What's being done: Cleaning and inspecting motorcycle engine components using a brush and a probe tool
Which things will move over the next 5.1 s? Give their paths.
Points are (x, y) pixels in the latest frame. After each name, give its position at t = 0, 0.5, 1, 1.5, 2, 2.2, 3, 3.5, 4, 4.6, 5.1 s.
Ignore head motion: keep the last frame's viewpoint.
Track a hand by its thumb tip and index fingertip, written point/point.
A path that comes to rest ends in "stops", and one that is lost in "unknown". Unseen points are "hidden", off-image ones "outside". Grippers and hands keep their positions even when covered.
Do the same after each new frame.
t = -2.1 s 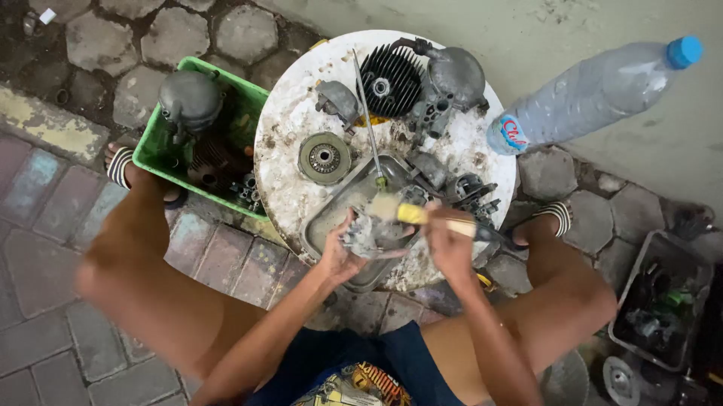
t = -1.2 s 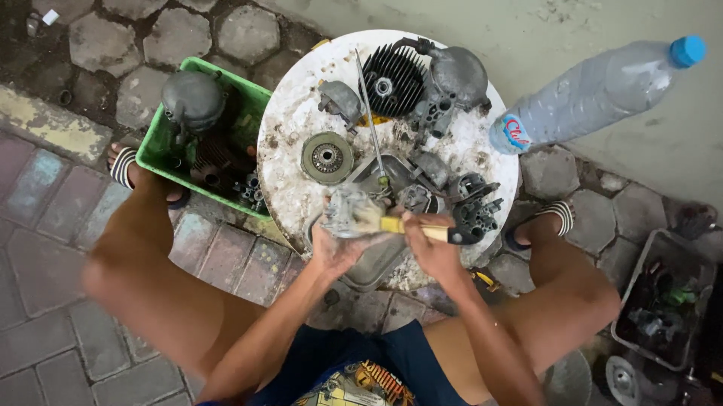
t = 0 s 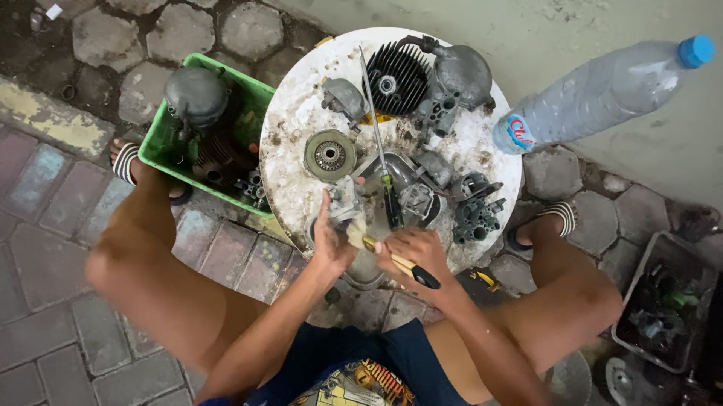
wooden paintbrush with black tip: (393, 258) (399, 243) (395, 247) (394, 250) (398, 237) (390, 252) (403, 243) (396, 251) (388, 261) (391, 254) (398, 253)
left hand: (326, 195)/(360, 200) (329, 194)/(361, 199) (327, 197)/(356, 196) (346, 197)/(355, 193) (336, 197)/(356, 200) (338, 203)/(357, 203) (343, 195)/(349, 198) (336, 189)/(347, 192) (338, 194)/(351, 197) (348, 191)/(354, 200) (348, 187)/(353, 203)
right hand: (376, 247)/(384, 256) (389, 232)/(388, 255) (382, 234)/(387, 250) (378, 239)/(383, 259) (380, 234)/(371, 224) (372, 246)/(361, 236) (393, 234)/(383, 216) (382, 249)/(368, 225) (364, 252)/(359, 230) (377, 248)/(364, 228) (379, 252)/(371, 226)

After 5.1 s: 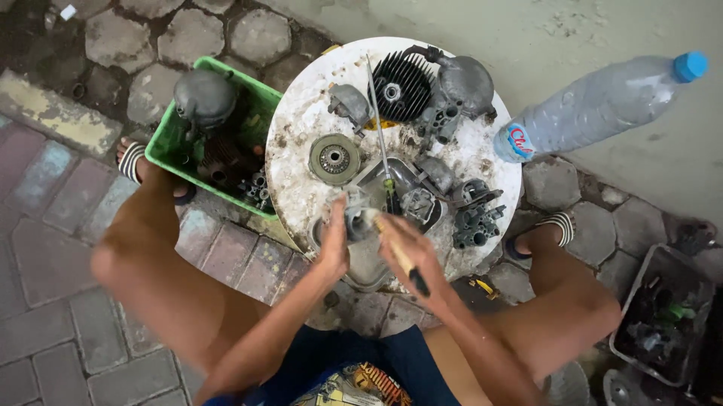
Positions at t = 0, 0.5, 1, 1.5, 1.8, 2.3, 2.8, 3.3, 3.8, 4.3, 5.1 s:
soapy metal carburetor body: (357, 214) (371, 205) (371, 216) (343, 199) (343, 201) (353, 205) (352, 207) (355, 215) (359, 221) stops
wooden paintbrush with black tip: (399, 253) (435, 227) (430, 224) (430, 224) (373, 258) (418, 230) (412, 238) (407, 250) (405, 249) (401, 251) (397, 266)
left hand: (351, 186)/(355, 203) (355, 206)/(353, 184) (357, 208)/(361, 215) (327, 178)/(335, 184) (330, 180)/(330, 182) (363, 199)/(352, 179) (358, 199)/(346, 184) (360, 202)/(356, 198) (350, 197)/(356, 199) (334, 199)/(350, 196) (364, 192)/(355, 188)
right hand: (380, 251)/(373, 225) (418, 216)/(406, 202) (426, 217)/(406, 210) (419, 218)/(409, 207) (359, 258)/(357, 242) (403, 220)/(397, 210) (396, 234)/(388, 219) (385, 245)/(387, 226) (388, 235)/(380, 221) (385, 243)/(380, 227) (376, 262)/(372, 243)

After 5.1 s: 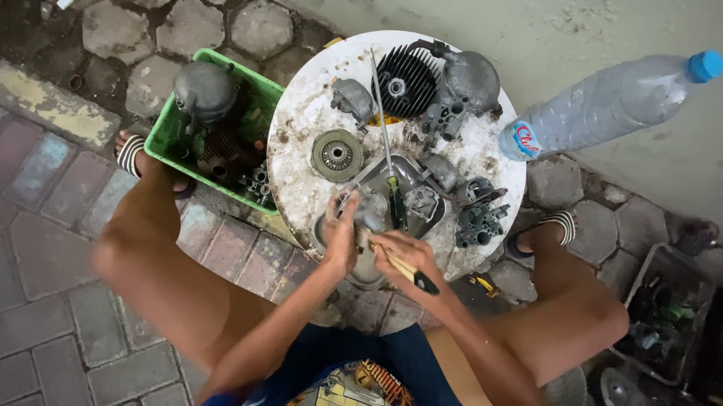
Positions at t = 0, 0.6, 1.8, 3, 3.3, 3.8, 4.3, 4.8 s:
soapy metal carburetor body: (366, 214) (350, 205) (372, 218) (375, 221) (373, 218) (364, 205) (340, 191) (370, 222)
wooden paintbrush with black tip: (400, 264) (400, 249) (446, 231) (449, 235) (442, 245) (446, 230) (386, 262) (437, 250)
left hand: (368, 189)/(359, 185) (329, 183)/(322, 191) (402, 240)/(383, 193) (381, 239)/(374, 199) (372, 233)/(371, 187) (361, 222)/(359, 184) (354, 212)/(344, 191) (381, 234)/(386, 197)
right hand: (379, 260)/(374, 240) (377, 256)/(385, 252) (431, 214)/(422, 207) (425, 230)/(421, 223) (416, 231)/(406, 231) (429, 224)/(422, 216) (361, 259)/(369, 273) (412, 228)/(406, 222)

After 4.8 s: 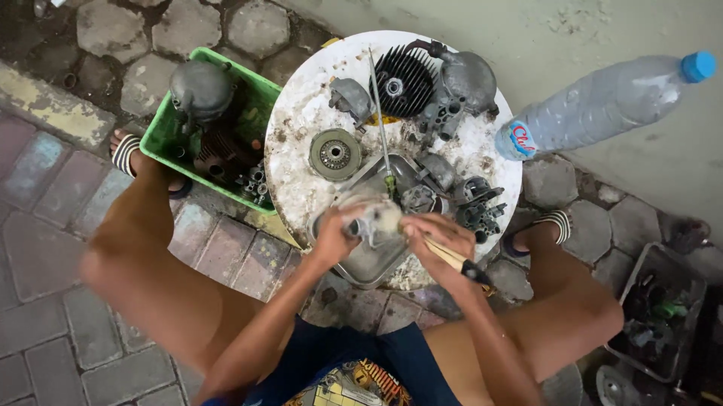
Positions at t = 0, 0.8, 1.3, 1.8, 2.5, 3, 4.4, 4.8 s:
soapy metal carburetor body: (367, 219) (372, 223) (371, 222) (367, 214) (360, 215) (367, 220) (323, 198) (330, 198)
wooden paintbrush with black tip: (434, 246) (444, 236) (435, 241) (450, 243) (424, 239) (443, 237) (377, 264) (377, 264)
left hand: (378, 231)/(383, 194) (374, 239)/(379, 213) (372, 240)/(381, 215) (372, 234)/(364, 206) (359, 221)/(352, 214) (372, 240)/(374, 209) (330, 217)/(314, 184) (332, 223)/(314, 187)
right hand: (409, 225)/(403, 219) (418, 222)/(418, 218) (407, 238)/(404, 230) (426, 220)/(420, 219) (400, 229)/(392, 223) (418, 222)/(411, 221) (356, 244)/(349, 241) (357, 231)/(350, 225)

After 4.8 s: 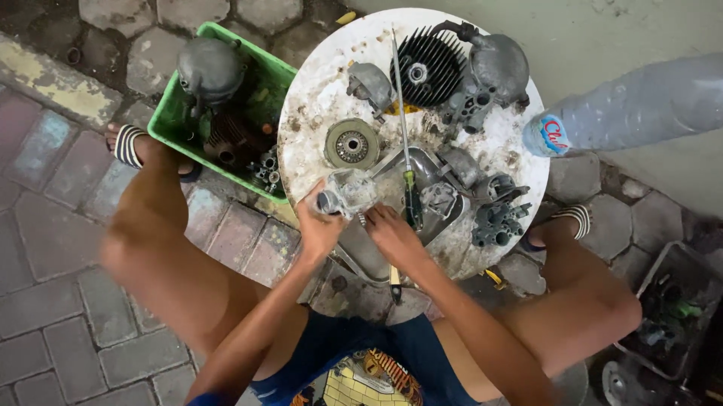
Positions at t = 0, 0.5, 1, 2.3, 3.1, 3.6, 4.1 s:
soapy metal carburetor body: (347, 194) (349, 191) (346, 190) (368, 204) (381, 217) stops
small gray scouring pad: hidden hidden (396, 213) (411, 213) (438, 202) (412, 222) (408, 221)
left hand: (348, 220)/(330, 183) (358, 210)/(346, 184) (362, 211)/(339, 180) (375, 225)/(356, 191) (377, 236)/(371, 208) (377, 245)/(374, 214) (370, 244)/(375, 213)
right hand: (373, 229)/(366, 222) (375, 231)/(367, 223) (397, 219)/(390, 208) (417, 215)/(409, 203) (437, 209)/(438, 207) (410, 216)/(408, 215) (411, 215)/(404, 214)

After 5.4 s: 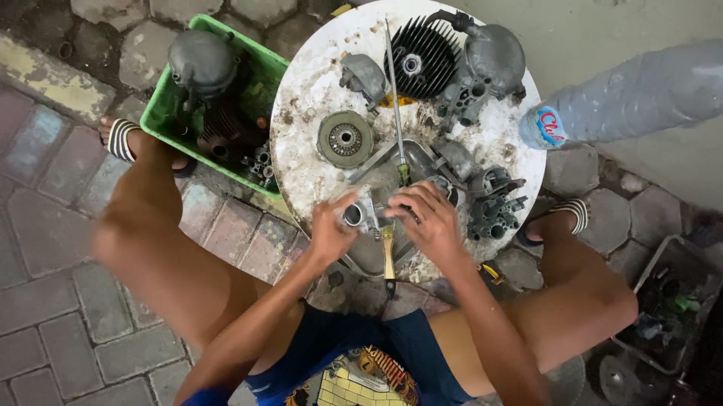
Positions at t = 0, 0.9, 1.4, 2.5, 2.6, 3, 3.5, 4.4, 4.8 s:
soapy metal carburetor body: (368, 210) (366, 206) (338, 189) (342, 192) (342, 192) (333, 186) (344, 194) stops
small gray scouring pad: (391, 210) (393, 206) hidden hidden hidden (375, 215) (383, 213) (389, 208) (387, 207)
left hand: (355, 229)/(363, 199) (348, 223)/(360, 194) (344, 210)/(330, 181) (353, 212)/(334, 184) (349, 215)/(334, 187) (346, 212)/(325, 182) (354, 217)/(333, 186) (356, 214)/(345, 186) (354, 223)/(340, 187)
right hand: (386, 210)/(393, 205) (389, 203)/(386, 197) (362, 235)/(366, 216) (376, 229)/(368, 221) (376, 234)/(368, 223) (378, 220)/(372, 211) (381, 222)/(379, 208) (387, 212)/(385, 205) (389, 208)/(384, 203)

